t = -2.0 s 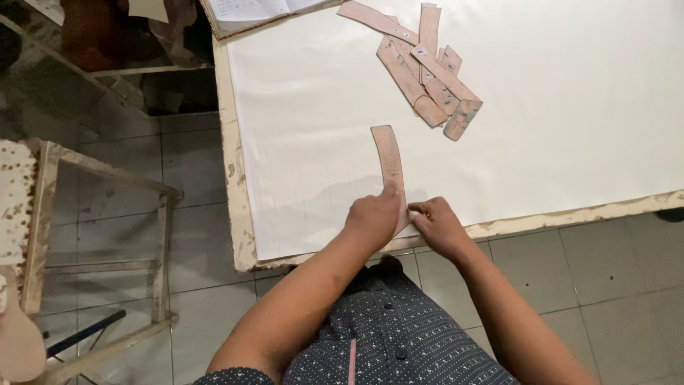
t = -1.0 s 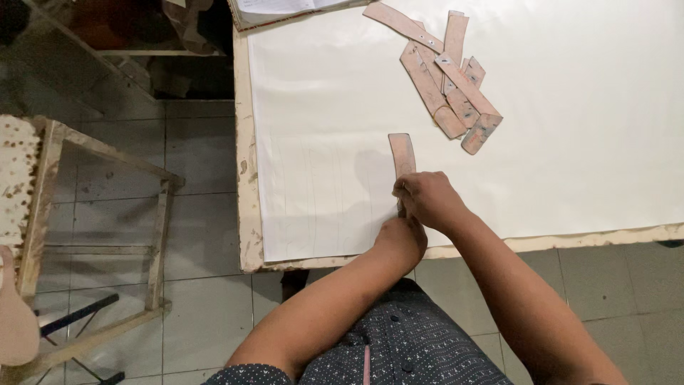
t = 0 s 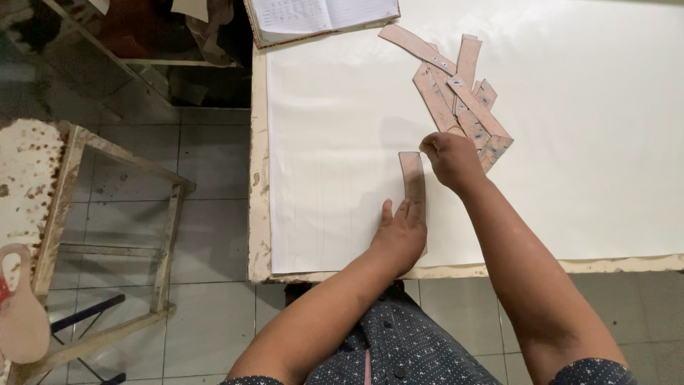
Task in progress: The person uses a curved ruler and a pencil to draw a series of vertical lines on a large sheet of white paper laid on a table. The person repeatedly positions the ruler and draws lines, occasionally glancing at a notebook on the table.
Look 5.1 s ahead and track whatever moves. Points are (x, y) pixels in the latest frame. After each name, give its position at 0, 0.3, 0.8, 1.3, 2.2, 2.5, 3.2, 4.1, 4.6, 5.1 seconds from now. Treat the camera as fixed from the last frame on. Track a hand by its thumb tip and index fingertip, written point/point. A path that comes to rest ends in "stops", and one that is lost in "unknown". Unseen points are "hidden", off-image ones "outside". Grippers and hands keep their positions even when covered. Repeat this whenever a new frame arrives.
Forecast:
curved brown cardboard ruler template: (415, 197) (416, 198) (415, 203) (417, 207) stops
thin pencil: (423, 150) (431, 178) (438, 255) (418, 269) (417, 252) (417, 250) (418, 227) hidden hidden hidden
bunch of brown cardboard pattern pieces: (460, 107) (460, 107) (460, 107) (460, 107) (460, 107) (460, 107) (460, 107) (460, 107) (460, 85) (466, 61)
left hand: (416, 240)/(412, 230) (417, 238)/(416, 226) (407, 239)/(411, 234) (407, 246)/(413, 222) (406, 230)/(412, 223) (405, 223)/(413, 220) (405, 214)/(414, 219) (412, 237)/(409, 204) (420, 245)/(417, 208) (420, 245)/(405, 201)
right hand: (421, 146)/(422, 143) (429, 174)/(432, 172) (439, 259)/(440, 256) (421, 274)/(421, 270) (420, 254)/(423, 251) (419, 252)/(420, 250) (421, 230)/(422, 226) (453, 224)/(456, 204) (465, 132)/(471, 115) (418, 175)/(420, 141)

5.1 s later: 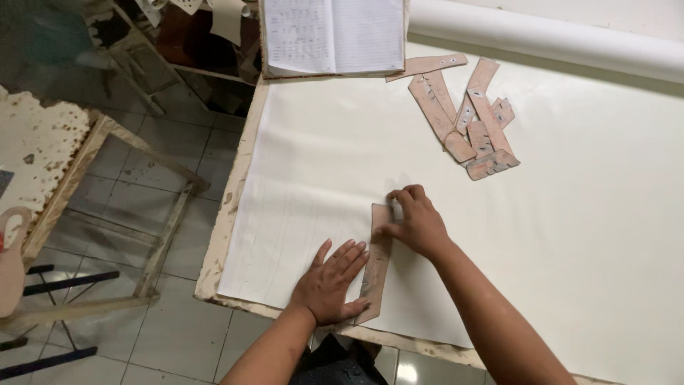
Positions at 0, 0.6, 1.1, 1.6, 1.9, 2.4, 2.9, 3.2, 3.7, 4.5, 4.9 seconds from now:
curved brown cardboard ruler template: (377, 263) (373, 266) (410, 268) (482, 251) (418, 278) (408, 274) stops
left hand: (367, 304)/(364, 254) (366, 303)/(361, 251) (365, 298)/(356, 249) (355, 279)/(353, 247) (378, 294)/(382, 262) (390, 303)/(397, 266) (386, 305)/(393, 266) (386, 305)/(393, 266) (387, 307)/(393, 268) (386, 304)/(395, 268) (386, 300)/(404, 282)
right hand: (382, 230)/(392, 196) (377, 235)/(386, 206) (447, 231)/(460, 217) (507, 308)/(508, 307) (413, 346)/(419, 325) (410, 322)/(418, 287) (405, 323)/(414, 285) (405, 324)/(413, 285) (405, 325)/(413, 286) (405, 325)/(413, 286) (411, 317)/(416, 284)

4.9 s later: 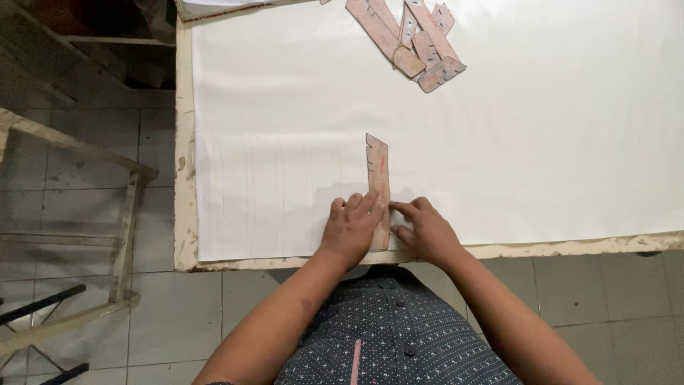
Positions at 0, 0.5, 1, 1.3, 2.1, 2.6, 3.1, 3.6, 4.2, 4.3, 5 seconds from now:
thin pencil: hidden (375, 181) (372, 169) (374, 162) (376, 151) (374, 138) (371, 128) (393, 167) (396, 251) (394, 250) (376, 204)
left hand: (369, 222)/(383, 202) (382, 232)/(375, 199) (380, 239)/(375, 212) (381, 229)/(379, 208) (379, 223)/(379, 206) (377, 224)/(380, 207) (378, 230)/(379, 198) (374, 217)/(383, 189) (374, 231)/(382, 196) (374, 231)/(381, 195) (368, 201)/(375, 202)
right hand: (395, 231)/(394, 202) (377, 183)/(378, 180) (370, 174)/(372, 172) (374, 164)/(376, 163) (371, 156)/(373, 155) (372, 140)/(374, 140) (371, 127)/(372, 127) (395, 168)/(397, 165) (399, 256)/(399, 251) (395, 257)/(395, 252) (378, 211)/(376, 207)

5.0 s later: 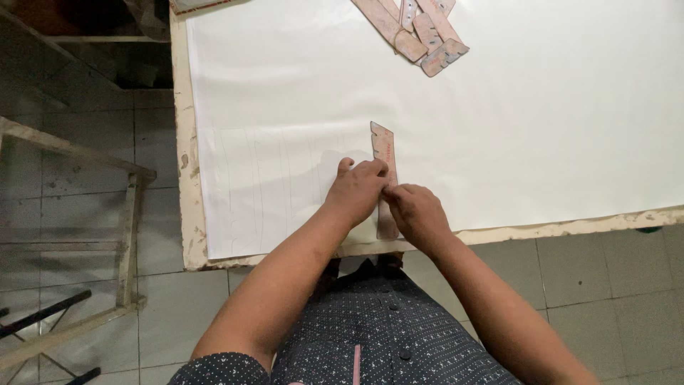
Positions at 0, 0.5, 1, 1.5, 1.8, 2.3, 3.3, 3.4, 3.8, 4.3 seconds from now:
curved brown cardboard ruler template: (388, 179) (389, 184) (428, 180) (416, 175) stops
thin pencil: (386, 192) (431, 198) (461, 196) (436, 199) hidden hidden hidden hidden hidden (437, 178)
left hand: (377, 190)/(384, 191) (393, 205)/(373, 192) (408, 171)/(414, 160) (410, 221)/(404, 176) (410, 219)/(405, 174) (410, 220)/(404, 175) (410, 219)/(406, 174) (409, 219)/(405, 174) (408, 223)/(406, 174) (416, 218)/(409, 191)
right hand: (388, 199)/(385, 195) (425, 205)/(409, 207) (454, 203)/(443, 207) (427, 212)/(432, 203) (429, 218)/(429, 198) (428, 218)/(425, 197) (429, 218)/(427, 193) (429, 219)/(427, 194) (428, 220)/(427, 195) (435, 183)/(433, 177)

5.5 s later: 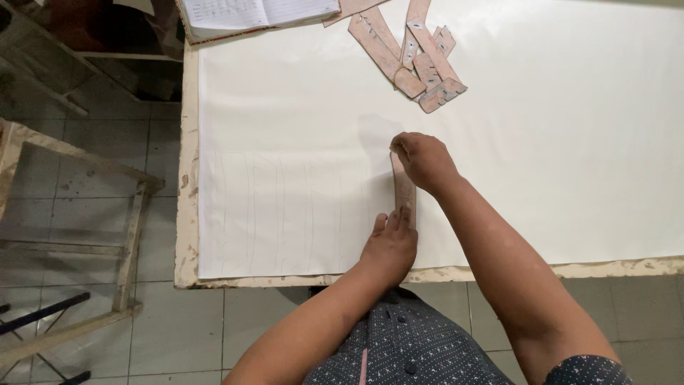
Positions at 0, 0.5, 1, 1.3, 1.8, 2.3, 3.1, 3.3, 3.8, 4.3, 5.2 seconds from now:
curved brown cardboard ruler template: (405, 199) (405, 199) (406, 204) (408, 206) (408, 206) (407, 207) (408, 207) (408, 207) (407, 209) (448, 227) (435, 211)
thin pencil: (394, 148) (416, 153) (425, 254) (421, 259) (404, 269) (404, 254) (405, 229) (405, 220) hidden hidden hidden
left hand: (403, 246)/(403, 234) (405, 242)/(407, 224) (400, 244)/(405, 231) (399, 249)/(401, 233) (400, 250)/(409, 216) (394, 224)/(405, 225) (396, 220)/(403, 227) (395, 216)/(406, 220) (407, 228)/(389, 213) (428, 211)/(440, 198) (426, 239)/(424, 197)
right hand: (395, 147)/(394, 146) (416, 150)/(418, 149) (428, 261)/(429, 256) (423, 265)/(422, 259) (409, 276)/(408, 268) (409, 258)/(408, 251) (408, 234)/(407, 228) (407, 230)/(405, 224) (434, 240)/(420, 241) (470, 246)/(458, 246) (444, 244)/(447, 230)

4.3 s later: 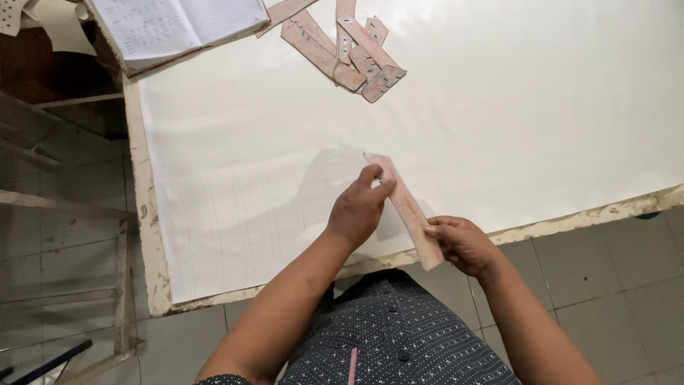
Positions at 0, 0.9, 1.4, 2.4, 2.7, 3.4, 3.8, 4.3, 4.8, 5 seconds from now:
curved brown cardboard ruler template: (406, 210) (393, 196) (393, 197) (403, 198) stops
left hand: (382, 197)/(392, 183) (389, 224)/(380, 184) (389, 226)/(380, 185) (198, 49)/(162, 18) (193, 50)/(157, 32) (183, 53)/(144, 38) (187, 56)/(164, 29) (189, 56)/(164, 31) (187, 55)/(154, 33) (188, 56)/(154, 33)
right hand: (431, 223)/(422, 226) (407, 227)/(410, 212) (408, 230)/(410, 204) (407, 225)/(417, 205) (402, 222)/(414, 201) (406, 224)/(419, 205) stops

